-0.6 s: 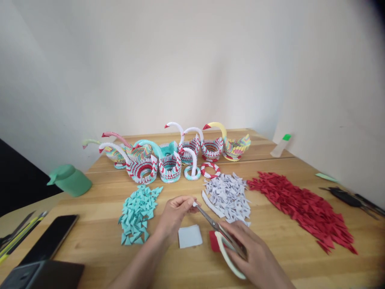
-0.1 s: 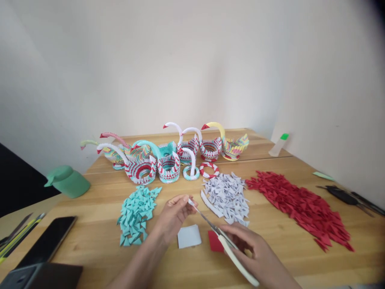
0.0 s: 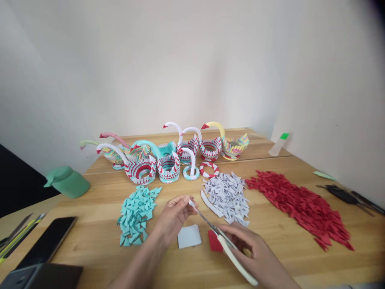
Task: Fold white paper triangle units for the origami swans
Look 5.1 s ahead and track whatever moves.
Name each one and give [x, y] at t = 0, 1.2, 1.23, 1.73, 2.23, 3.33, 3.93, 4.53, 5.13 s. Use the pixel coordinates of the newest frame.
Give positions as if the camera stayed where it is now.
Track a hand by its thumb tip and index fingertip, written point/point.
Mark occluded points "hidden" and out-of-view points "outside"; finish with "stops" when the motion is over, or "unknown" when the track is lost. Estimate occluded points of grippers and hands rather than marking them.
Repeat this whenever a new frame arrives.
scissors with cream handles: [219, 234] [215, 227] [215, 226] [214, 232] [216, 226] [282, 222] stops
small folded white paper piece: [191, 203] [193, 202] [192, 202] [187, 197] [189, 199] [196, 205] [205, 211] [202, 208] hidden
left hand: [189, 197]/[193, 200] [191, 198]/[194, 199] [191, 197]/[194, 199] [185, 194]/[187, 195] [187, 195]/[190, 197] [192, 201]/[196, 201] [200, 211]/[204, 212] [199, 208]/[202, 210] [194, 204]/[196, 208]
right hand: [224, 244]/[216, 230] [224, 239]/[215, 223] [223, 239]/[214, 223] [222, 243]/[212, 227] [223, 236]/[213, 223] [277, 219]/[269, 210] [210, 214]/[206, 214] [210, 210]/[205, 211] [201, 200]/[199, 205]

